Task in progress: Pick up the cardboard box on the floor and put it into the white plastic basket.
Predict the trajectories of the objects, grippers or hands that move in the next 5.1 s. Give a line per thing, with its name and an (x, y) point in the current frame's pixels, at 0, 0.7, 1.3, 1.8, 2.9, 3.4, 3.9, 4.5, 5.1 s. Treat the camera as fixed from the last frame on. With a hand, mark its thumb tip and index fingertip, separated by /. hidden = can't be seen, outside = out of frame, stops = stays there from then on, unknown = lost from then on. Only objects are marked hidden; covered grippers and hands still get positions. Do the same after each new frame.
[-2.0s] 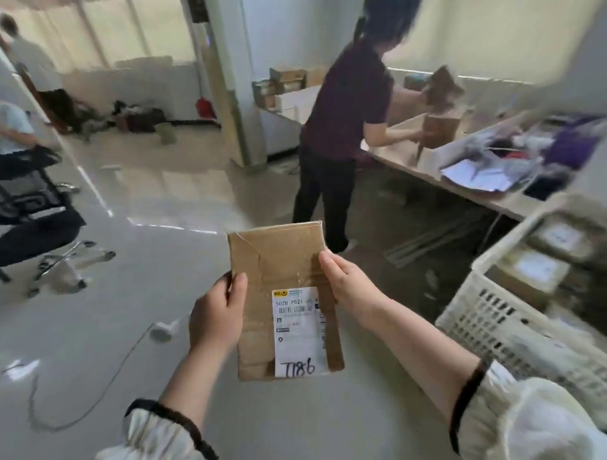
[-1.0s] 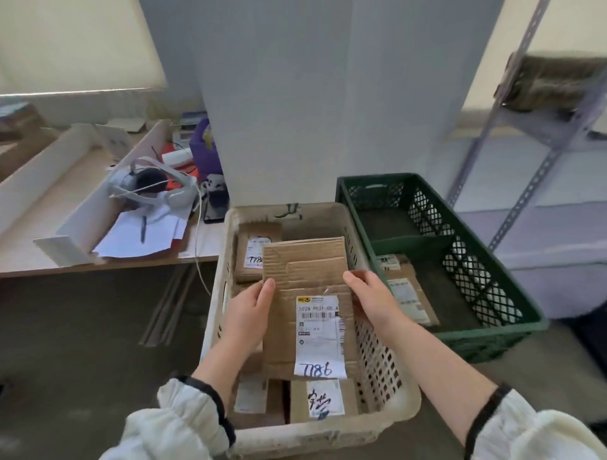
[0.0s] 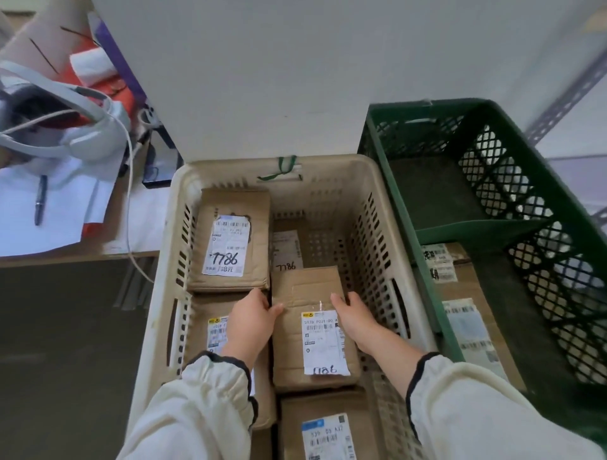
left hand: (280, 299)/(265, 304) (282, 314)/(275, 306) (256, 368)/(258, 323) outside unknown
right hand: (335, 291)/(345, 291) (353, 290)/(354, 283) (342, 339)/(344, 301) outside unknown

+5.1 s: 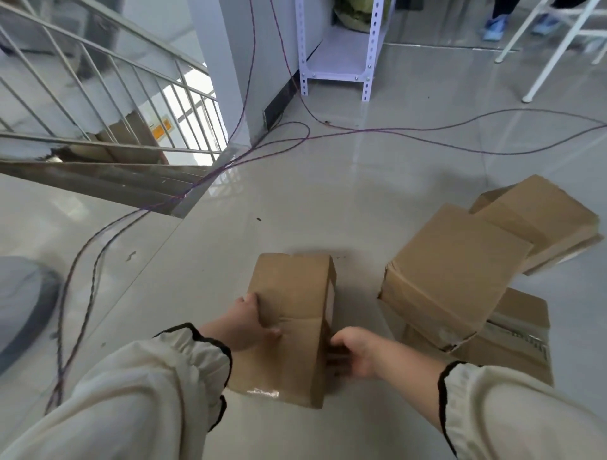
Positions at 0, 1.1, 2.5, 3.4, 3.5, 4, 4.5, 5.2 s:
left hand: (282, 329)/(255, 298) (301, 250)/(287, 241) (229, 320)/(231, 321) unknown
right hand: (327, 346)/(326, 352) (324, 359)/(306, 403) (329, 332)/(339, 325) unknown

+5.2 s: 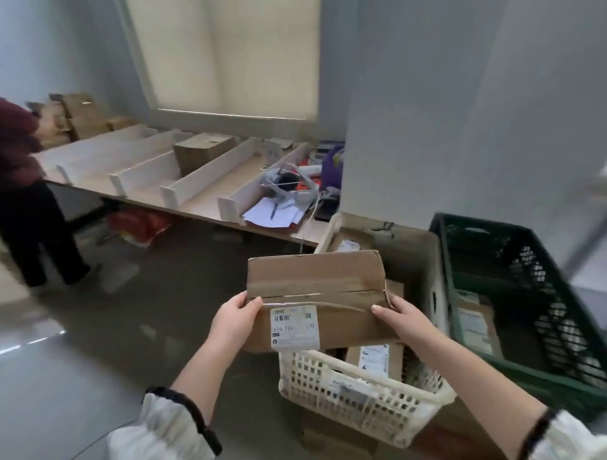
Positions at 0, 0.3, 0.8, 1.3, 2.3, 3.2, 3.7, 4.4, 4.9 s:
long taped cardboard box: (318, 301) (368, 281) (377, 278) (393, 245) (403, 233) (369, 303) (349, 332) (345, 334) (343, 332)
left hand: (257, 298)/(260, 292) (320, 266)/(321, 264) (343, 262)/(342, 262) (361, 236)/(358, 239) (375, 220)/(371, 222) (333, 293)/(328, 293) (313, 323)/(309, 318) (309, 318)/(306, 320) (312, 304)/(303, 303)
right hand: (369, 304)/(366, 294) (415, 292)/(421, 290) (415, 294)/(429, 300) (425, 253)/(437, 260) (422, 249)/(430, 251) (393, 318)/(405, 325) (379, 350)/(390, 350) (379, 353)/(389, 352) (378, 313)/(382, 314)

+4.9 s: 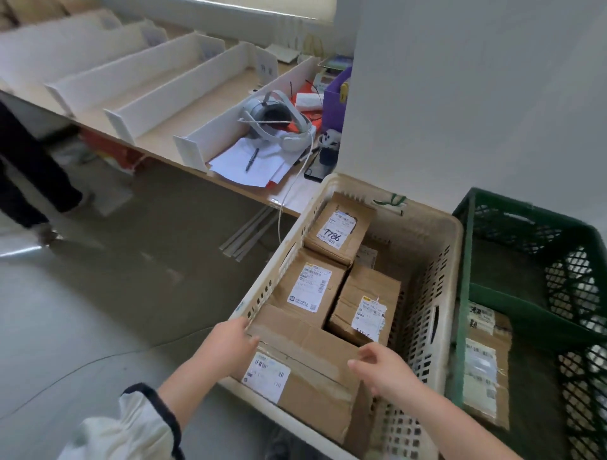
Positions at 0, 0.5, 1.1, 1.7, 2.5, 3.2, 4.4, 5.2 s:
left hand: (256, 330)/(249, 321) outside unknown
right hand: (346, 359)/(353, 350) (174, 423)/(185, 409) unknown

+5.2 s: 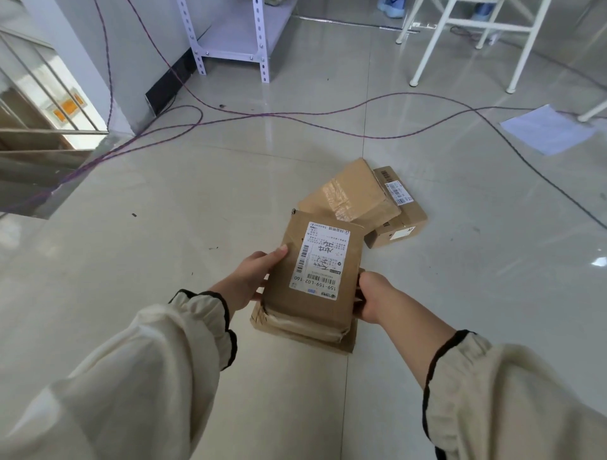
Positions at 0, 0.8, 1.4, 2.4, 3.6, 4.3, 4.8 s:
cardboard box with large scribbled label: (313, 273) (304, 280) (303, 285) (334, 255) hidden hidden hidden
left hand: (288, 246)/(281, 261) (249, 268)/(252, 262) (245, 261)/(249, 289) (291, 220)/(299, 246) unknown
right hand: (356, 280)/(336, 278) (350, 273)/(350, 279) (334, 254)/(340, 248) (378, 231)/(338, 251) unknown

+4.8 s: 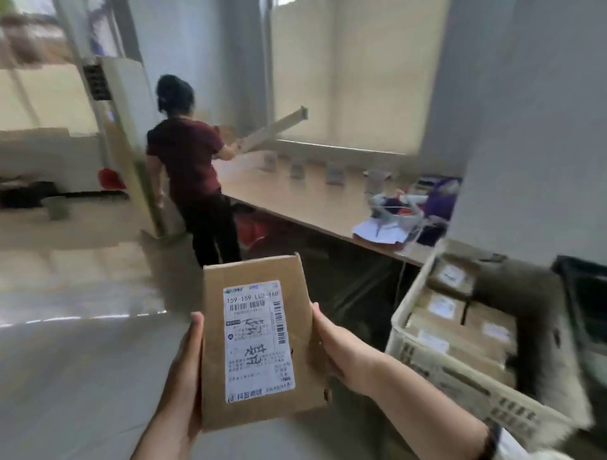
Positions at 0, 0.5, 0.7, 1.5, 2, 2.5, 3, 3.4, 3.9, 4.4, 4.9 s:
cardboard box with large scribbled label: (263, 340) (436, 282) (452, 272) (535, 254) (513, 270) (504, 284) (499, 288) (511, 272) (511, 272) hidden hidden
left hand: (200, 313)/(237, 317) (402, 253)/(417, 272) (425, 247)/(438, 266) (507, 247)/(512, 257) (491, 264)/(486, 270) (486, 278)/(481, 277) (477, 282)/(476, 282) (496, 277)/(480, 274) (464, 254)/(460, 259) (253, 365)/(246, 374) unknown
right hand: (303, 293)/(279, 330) (476, 280)/(445, 292) (492, 280)/(463, 290) (559, 265)/(546, 273) (531, 281)/(521, 282) (519, 296)/(512, 302) (512, 301)/(508, 307) (524, 273)/(526, 286) (484, 255)/(481, 263) (308, 307)/(312, 318) outside

